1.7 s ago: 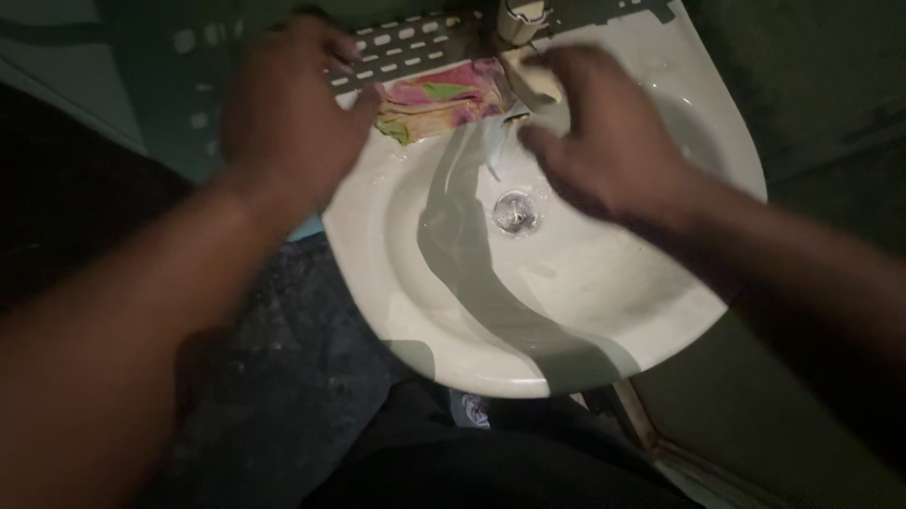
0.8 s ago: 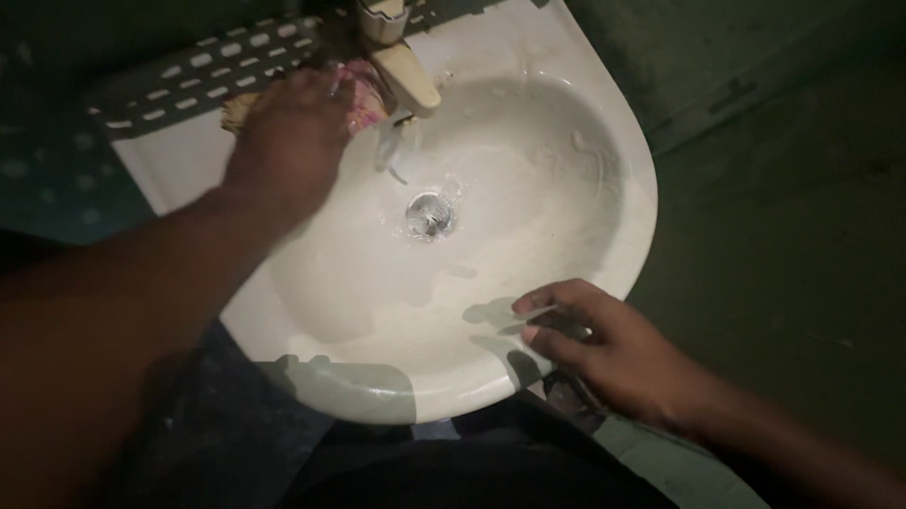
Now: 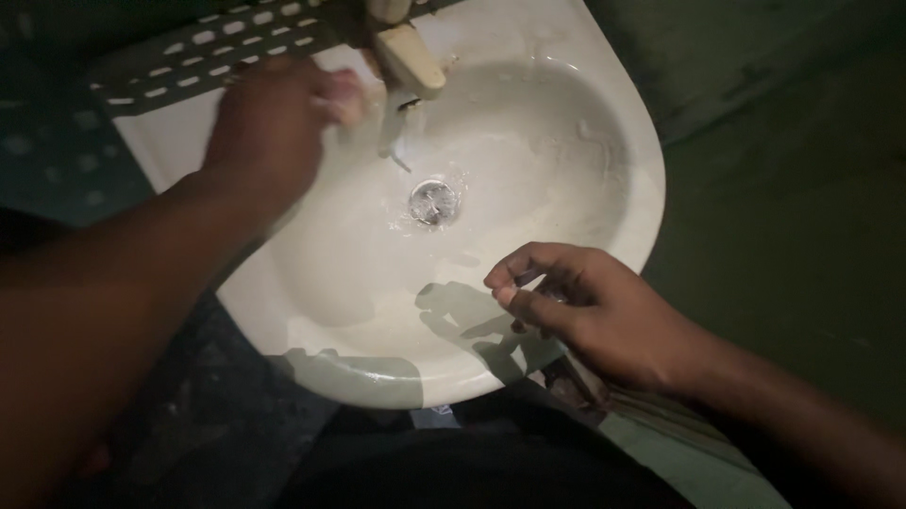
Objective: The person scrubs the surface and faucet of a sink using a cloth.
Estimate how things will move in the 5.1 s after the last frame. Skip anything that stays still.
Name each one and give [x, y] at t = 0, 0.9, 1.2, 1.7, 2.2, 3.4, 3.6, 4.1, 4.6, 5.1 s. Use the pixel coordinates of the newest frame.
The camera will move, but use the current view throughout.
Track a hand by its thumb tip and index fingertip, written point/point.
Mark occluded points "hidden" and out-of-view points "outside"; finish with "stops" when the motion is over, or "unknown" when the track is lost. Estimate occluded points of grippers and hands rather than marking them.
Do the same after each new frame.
pink, yellow and green cloth: [341, 99] [299, 107] [241, 136] [190, 154] [219, 195] [205, 223] [245, 306] [530, 257] [435, 315] [571, 139]
left hand: [324, 105]/[342, 106] [284, 126]/[282, 115] [246, 158]/[241, 138] [213, 189]/[185, 191] [227, 241]/[218, 229] [218, 358]/[207, 306] [206, 348]/[205, 309] [223, 332]/[226, 294] [248, 325]/[194, 250] [323, 374]/[226, 261]
right hand: [503, 297]/[497, 302] [512, 290]/[506, 295] [508, 291]/[502, 300] [501, 296]/[496, 305] [481, 307]/[475, 318] [265, 309]/[238, 280] [299, 348]/[263, 339] [537, 293]/[525, 281] [466, 341]/[470, 354] [622, 161]/[573, 140]

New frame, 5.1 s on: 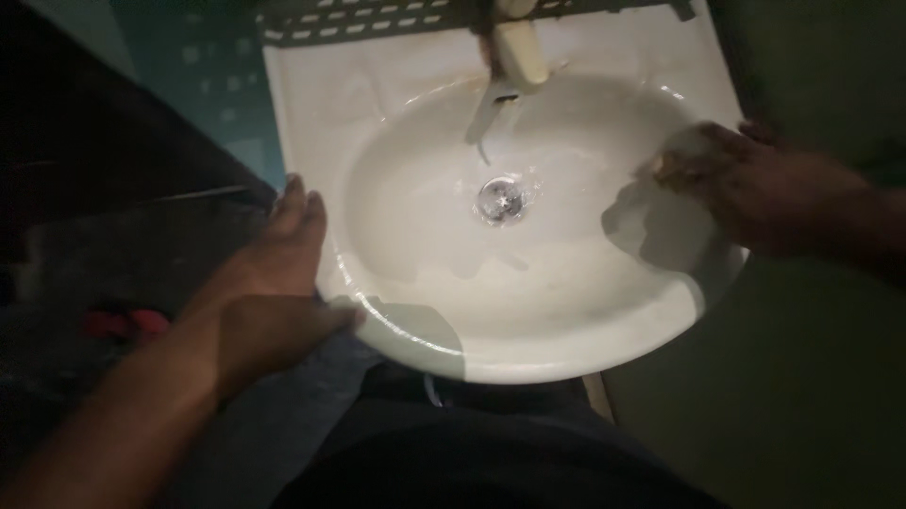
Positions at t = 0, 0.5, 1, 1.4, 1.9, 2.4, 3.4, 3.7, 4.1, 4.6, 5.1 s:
pink, yellow and green cloth: [665, 170] [623, 256] [639, 267] [667, 243] [645, 268] [707, 29] [699, 85] [691, 123] [650, 239] [688, 197] [581, 302]
left hand: [356, 314]/[308, 189] [378, 342]/[330, 180] [397, 360]/[327, 168] [402, 358]/[329, 167] [408, 350]/[334, 166] [407, 349]/[338, 166] [411, 350]/[343, 163] [413, 351]/[344, 162] [406, 355]/[338, 165] [405, 353]/[339, 164] [402, 349]/[336, 159]
right hand: [715, 207]/[667, 172] [642, 293]/[634, 283] [648, 281]/[648, 266] [687, 284]/[679, 258] [668, 279]/[649, 263] [721, 109]/[703, 103] [708, 126]/[699, 107] [716, 170]/[698, 140] [672, 271]/[654, 255] [691, 219]/[690, 220] [579, 310]/[577, 308]

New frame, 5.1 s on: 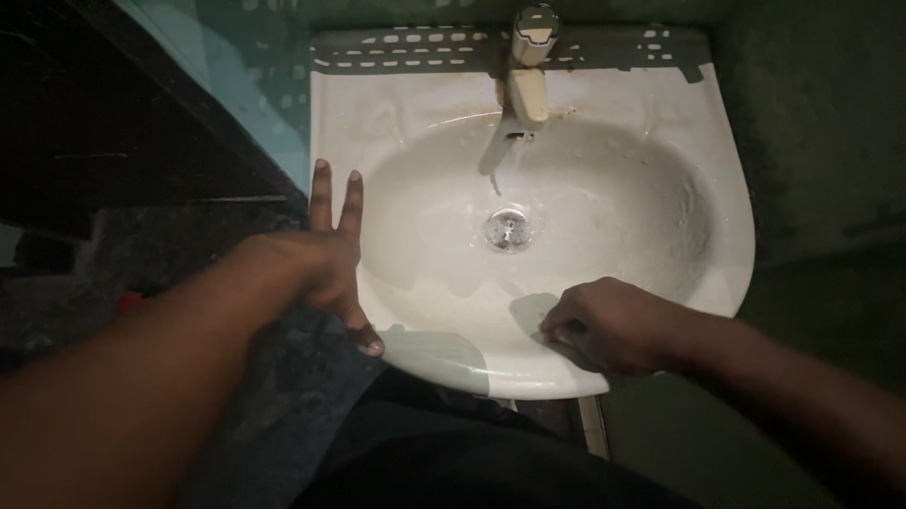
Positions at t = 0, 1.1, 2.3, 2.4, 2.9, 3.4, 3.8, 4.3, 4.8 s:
pink, yellow and green cloth: [555, 334] [539, 165] [651, 97] [648, 91] [657, 93] [666, 97] [563, 108] [608, 109] [656, 111]
left hand: [375, 352]/[343, 176] [367, 360]/[381, 251] [374, 356]/[343, 184] [375, 358]/[343, 182] [368, 361]/[380, 250] [370, 361]/[389, 233] [373, 362]/[392, 251] [382, 363]/[362, 204] [376, 362]/[389, 242]
right hand: [550, 340]/[553, 340] [541, 148]/[520, 142] [656, 101]/[662, 103] [651, 90]/[651, 86] [617, 121]/[605, 114] [647, 96]/[635, 97] [574, 106]/[554, 102] [598, 86]/[600, 91] [655, 110]/[664, 128]

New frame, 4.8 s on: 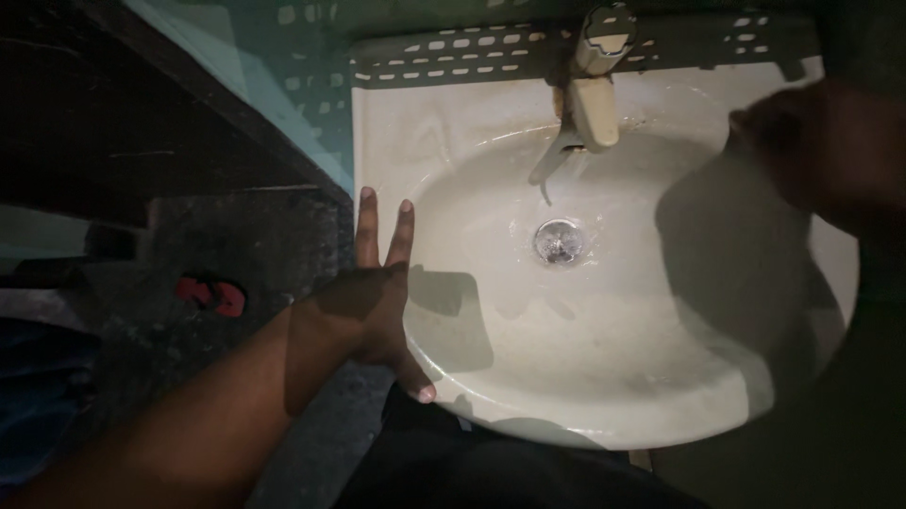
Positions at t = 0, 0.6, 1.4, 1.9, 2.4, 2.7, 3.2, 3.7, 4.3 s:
pink, yellow and green cloth: [742, 124] [751, 314] [670, 370] [617, 380] [554, 378] [556, 365] [548, 374] stops
left hand: [422, 400]/[433, 265] [423, 399]/[390, 204] [399, 401]/[394, 215] [397, 388]/[395, 240] [387, 365]/[395, 251] [383, 356]/[391, 257] [380, 354]/[392, 260] [378, 355]/[393, 261] [372, 356]/[392, 258]
right hand: [742, 125]/[749, 143] [770, 367]/[755, 326] [672, 378]/[677, 358] [607, 402]/[608, 369] [554, 391]/[558, 381] [556, 377]/[563, 361] [542, 386]/[556, 362] stops

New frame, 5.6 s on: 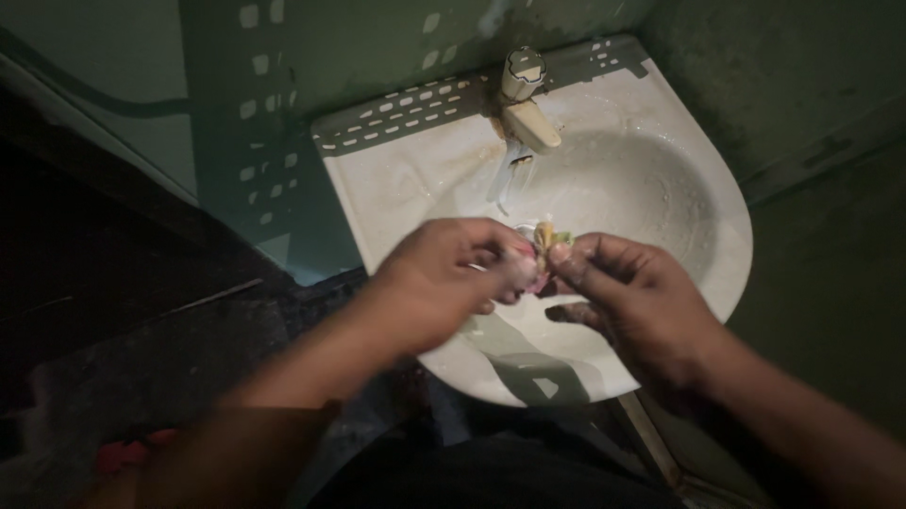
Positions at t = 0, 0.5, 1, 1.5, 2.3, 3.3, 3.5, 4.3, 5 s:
pink, yellow and green cloth: [542, 254] [545, 230] [548, 184] [566, 183] [589, 213] [446, 157] [417, 165] [440, 168] [504, 199]
left hand: [528, 266]/[531, 259] [478, 245]/[476, 268] [534, 175]/[514, 176] [492, 112]/[508, 127] [544, 180]/[555, 188] [444, 204]/[441, 158] [407, 178]/[400, 140] [439, 182]/[450, 180] [492, 185]/[504, 189]
right hand: [565, 259]/[548, 271] [632, 175]/[609, 201] [593, 147]/[592, 165] [647, 113]/[630, 138] [685, 145]/[669, 160] [713, 275]/[707, 288] [711, 281]/[707, 294] [712, 290]/[699, 304] [708, 291]/[706, 315]

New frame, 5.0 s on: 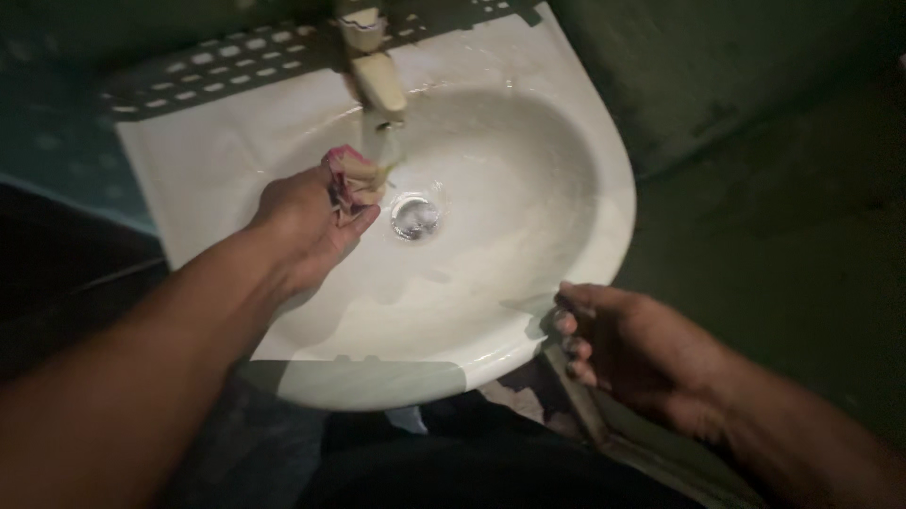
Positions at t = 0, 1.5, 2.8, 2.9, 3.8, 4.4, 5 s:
pink, yellow and green cloth: [355, 180] [413, 261] [388, 267] [378, 282] [332, 312] [333, 313] [349, 266]
left hand: [338, 164]/[354, 168] [452, 269]/[395, 228] [353, 238]/[355, 244] [368, 252]/[375, 249] [320, 264]/[338, 275] [312, 268]/[347, 281] [314, 233]/[341, 230]
right hand: [566, 286]/[564, 314] [439, 244]/[429, 253] [421, 228]/[411, 251] [402, 257]/[378, 263] [414, 134]/[384, 150] [435, 133]/[448, 146] [422, 89]/[409, 127]

